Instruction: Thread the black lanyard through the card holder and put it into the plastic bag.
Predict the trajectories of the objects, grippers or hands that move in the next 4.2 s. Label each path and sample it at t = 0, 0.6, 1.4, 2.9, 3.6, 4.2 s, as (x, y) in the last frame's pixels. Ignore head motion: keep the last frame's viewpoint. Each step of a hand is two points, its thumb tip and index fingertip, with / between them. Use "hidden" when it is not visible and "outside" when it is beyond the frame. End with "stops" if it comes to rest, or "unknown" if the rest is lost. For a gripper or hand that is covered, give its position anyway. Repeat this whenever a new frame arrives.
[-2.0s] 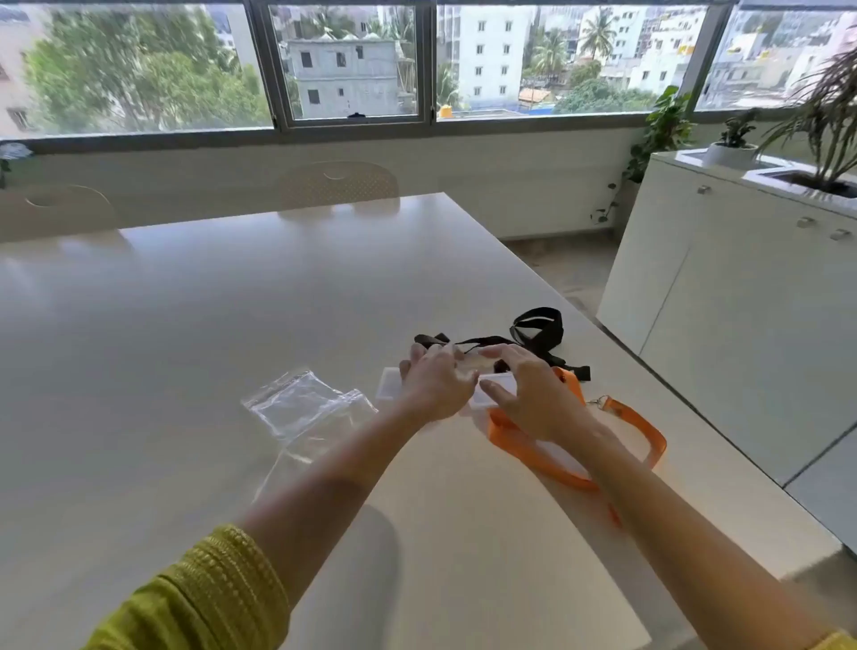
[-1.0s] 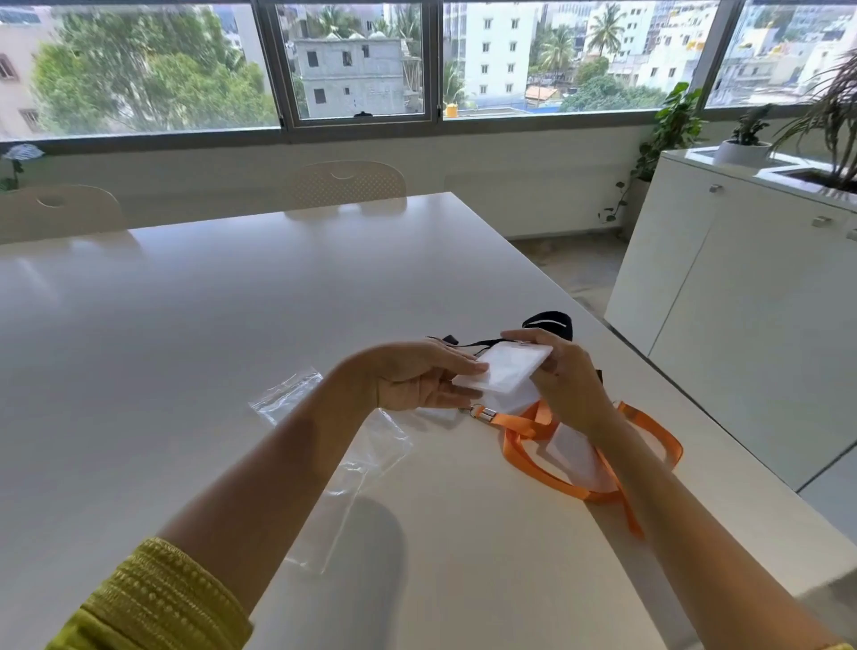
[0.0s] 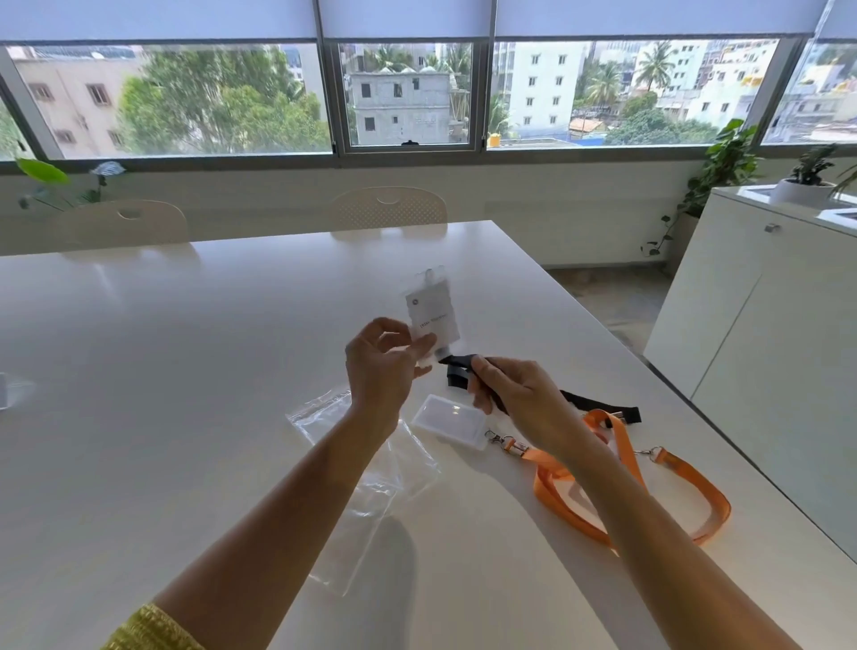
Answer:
card holder with black lanyard: (433, 315) (476, 370) (409, 329) (474, 487) (451, 490) (451, 490)
clear plastic zip bag: (325, 418) (325, 418) (325, 418) (337, 429) (343, 437) (334, 450)
left hand: (435, 338)/(413, 339) (463, 387)/(458, 365) (418, 352)/(399, 353) (383, 460)/(351, 430) (351, 433)/(336, 432) (320, 418)/(316, 421)
right hand: (475, 357)/(468, 395) (522, 290)/(500, 279) (461, 376)/(447, 384) (487, 448)/(482, 458) (408, 445)/(414, 430) (345, 462)/(351, 470)

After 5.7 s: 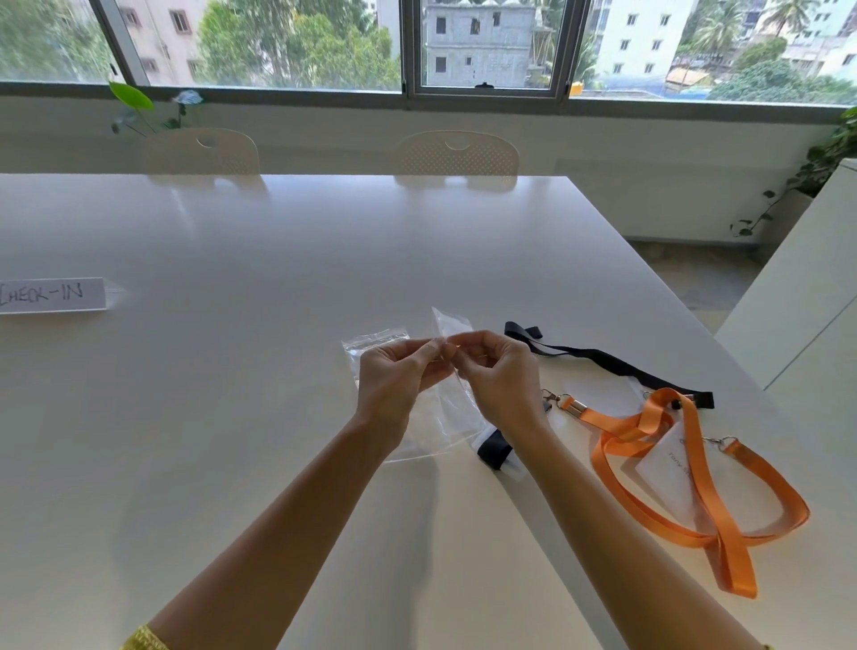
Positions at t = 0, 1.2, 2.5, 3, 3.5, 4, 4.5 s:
card holder with black lanyard: (506, 440) (506, 440) (513, 438) (519, 445) (515, 352) (483, 349) (443, 357)
clear plastic zip bag: (450, 351) (436, 332) (433, 380) (428, 391) (426, 374) (442, 368) (437, 365)
left hand: (438, 344)/(443, 345) (399, 325)/(393, 327) (460, 417)/(452, 340) (453, 432)/(443, 352) (473, 420)/(434, 314) (498, 398)/(447, 298) (480, 367)/(424, 294)
right hand: (444, 344)/(447, 344) (460, 349)/(460, 318) (505, 417)/(535, 402) (510, 431)/(533, 415) (517, 327)/(552, 315) (463, 339)/(493, 308) (447, 379)/(455, 351)

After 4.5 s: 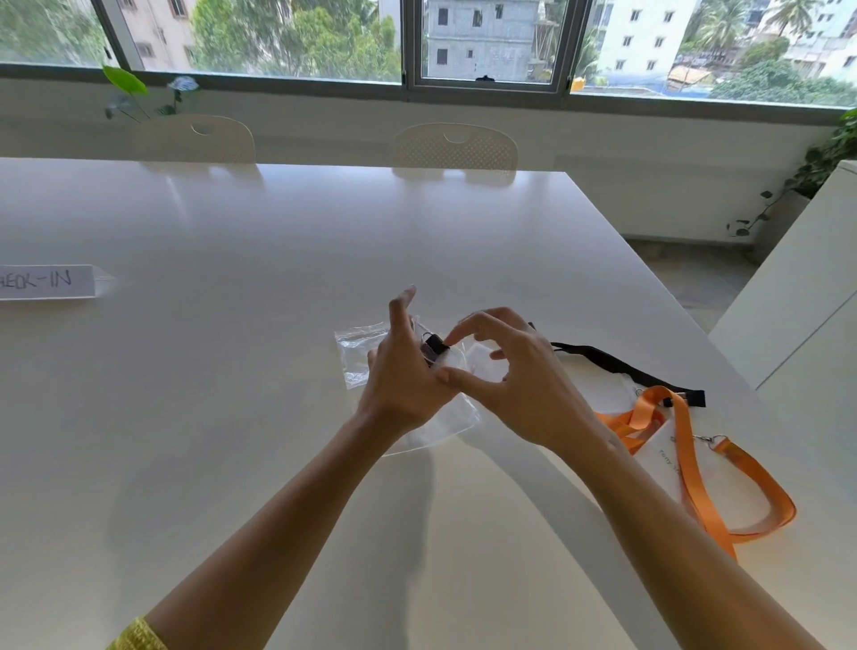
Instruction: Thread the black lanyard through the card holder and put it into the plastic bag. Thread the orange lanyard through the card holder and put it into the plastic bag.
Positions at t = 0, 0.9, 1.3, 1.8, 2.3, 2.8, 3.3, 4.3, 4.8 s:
card holder with black lanyard: (434, 351) (463, 397) (463, 389) (463, 372) (460, 352) (438, 306) (434, 299) stops
card holder with orange lanyard: (497, 371) (497, 371) (497, 371) (497, 371) (497, 371) (497, 371) (497, 371) (502, 355) (503, 347)
clear plastic zip bag: (428, 359) (462, 401) (463, 394) (463, 378) (460, 356) (439, 309) (436, 298) (430, 292) (430, 292)
left hand: (473, 362)/(417, 287) (439, 356)/(440, 355) (436, 354)/(436, 350) (436, 347)/(439, 340) (432, 324)/(440, 326) (410, 278)/(414, 282) (413, 289)/(408, 283) (506, 381)/(506, 335) (518, 316)/(517, 327)
right hand: (438, 373)/(447, 345) (497, 359)/(493, 348) (503, 355)/(503, 350) (500, 344)/(494, 343) (499, 328)/(495, 326) (510, 313)/(510, 303) (538, 326)/(536, 325) (571, 350)/(566, 349) (550, 368)/(557, 334)

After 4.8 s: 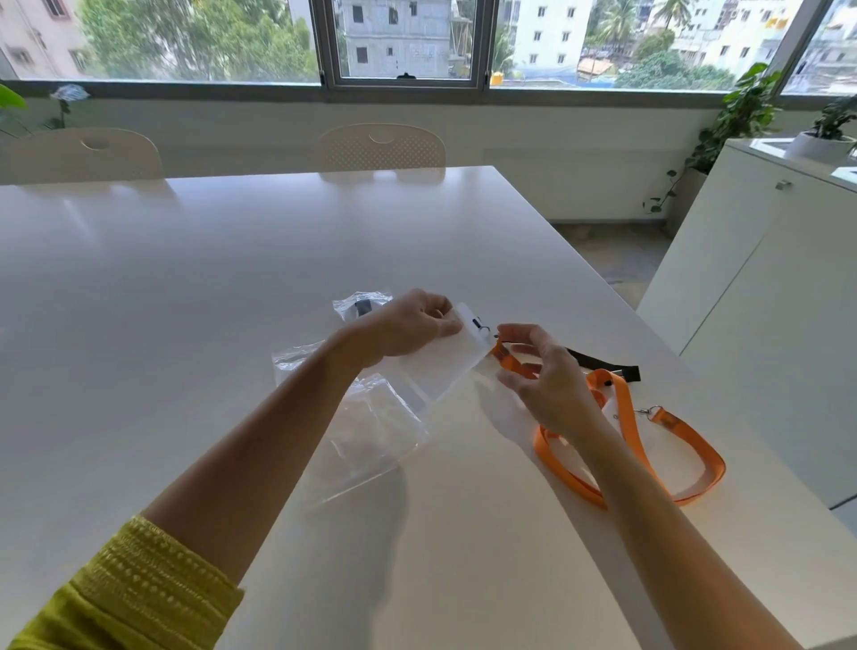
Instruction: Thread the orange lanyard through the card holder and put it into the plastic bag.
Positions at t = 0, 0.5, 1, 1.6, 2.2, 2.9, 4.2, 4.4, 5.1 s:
card holder with orange lanyard: (446, 354) (450, 335) (385, 279) (430, 342) (420, 309) (394, 330) (416, 384) stops
clear plastic zip bag: (301, 367) (301, 367) (301, 367) (301, 367) (301, 367) (301, 367) (310, 371) (314, 361) (374, 346)
left hand: (457, 320)/(458, 330) (445, 321)/(458, 325) (391, 282)/(375, 273) (422, 333)/(426, 300) (407, 311)/(410, 288) (394, 339)/(393, 320) (324, 380)/(272, 385) (307, 365)/(280, 359) (357, 333)/(345, 315)
right hand: (494, 367)/(498, 332) (476, 346)/(459, 359) (442, 334)/(432, 372) (491, 270)/(467, 261) (447, 345)/(433, 338) (437, 358)/(424, 358) (444, 366)/(468, 345) (436, 366)/(451, 348) (427, 344)/(421, 346)

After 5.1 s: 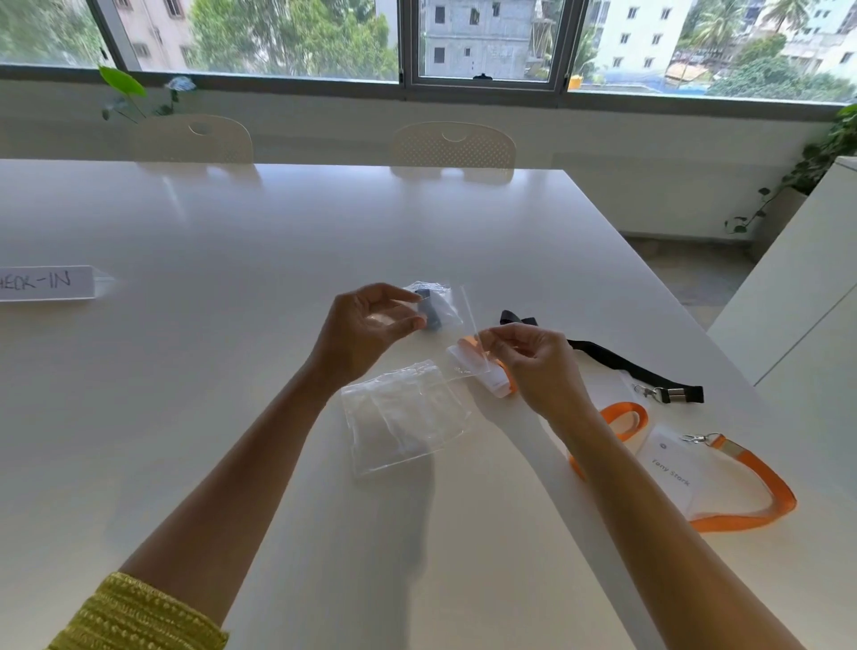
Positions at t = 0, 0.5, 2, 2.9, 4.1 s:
clear plastic zip bag: (437, 328) (456, 318) (446, 326) (451, 350) (411, 353)
left hand: (419, 317)/(409, 299) (470, 323)/(469, 322) (442, 312)/(413, 305) (471, 403)/(464, 294) (429, 390)/(417, 312)
right hand: (484, 335)/(479, 336) (471, 333)/(475, 334) (480, 334)/(473, 324) (451, 387)/(465, 311) (488, 370)/(509, 356)

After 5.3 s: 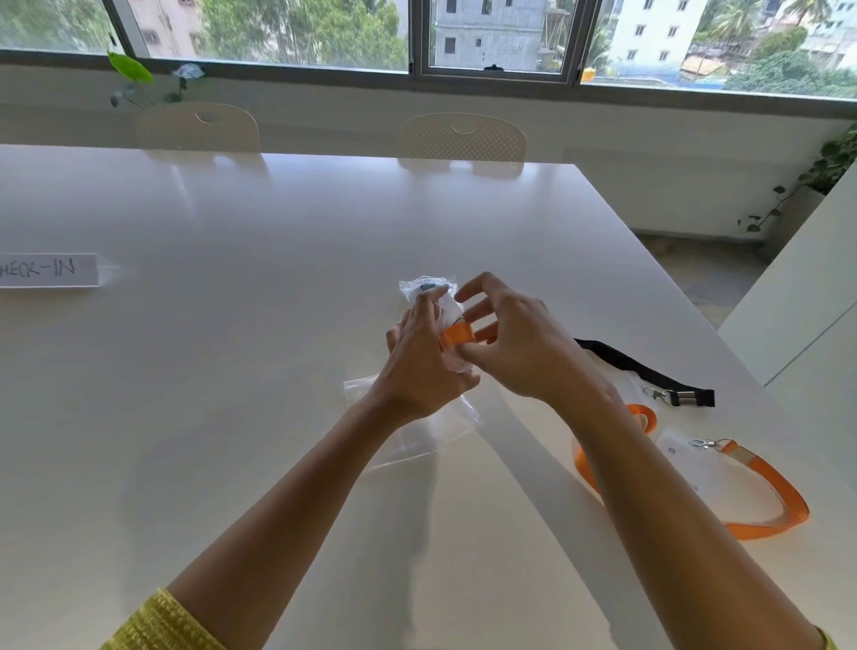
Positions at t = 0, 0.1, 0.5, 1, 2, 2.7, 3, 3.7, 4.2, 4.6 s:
card holder with orange lanyard: (454, 336) (448, 338) (471, 344) (499, 360) (499, 352) (485, 354) (479, 355) (461, 349) (452, 350) (391, 321)
clear plastic zip bag: (439, 335) (440, 336) (463, 340) (498, 363) (498, 356) (485, 358) (479, 360) (461, 353) (452, 353) (391, 324)
left hand: (483, 371)/(447, 292) (485, 370)/(447, 291) (511, 367)/(469, 291) (484, 338)/(473, 315) (472, 320)/(473, 315) (459, 316)/(465, 315) (453, 318)/(463, 319) (431, 306)/(441, 306) (428, 306)/(435, 304) (364, 287)/(365, 290)
right hand: (451, 347)/(453, 302) (452, 330)/(453, 310) (469, 346)/(470, 349) (533, 330)/(531, 326) (543, 330)/(538, 328) (526, 327)/(520, 330) (522, 328)/(515, 328) (506, 322)/(499, 323) (496, 330)/(498, 327) (528, 334)/(531, 328)

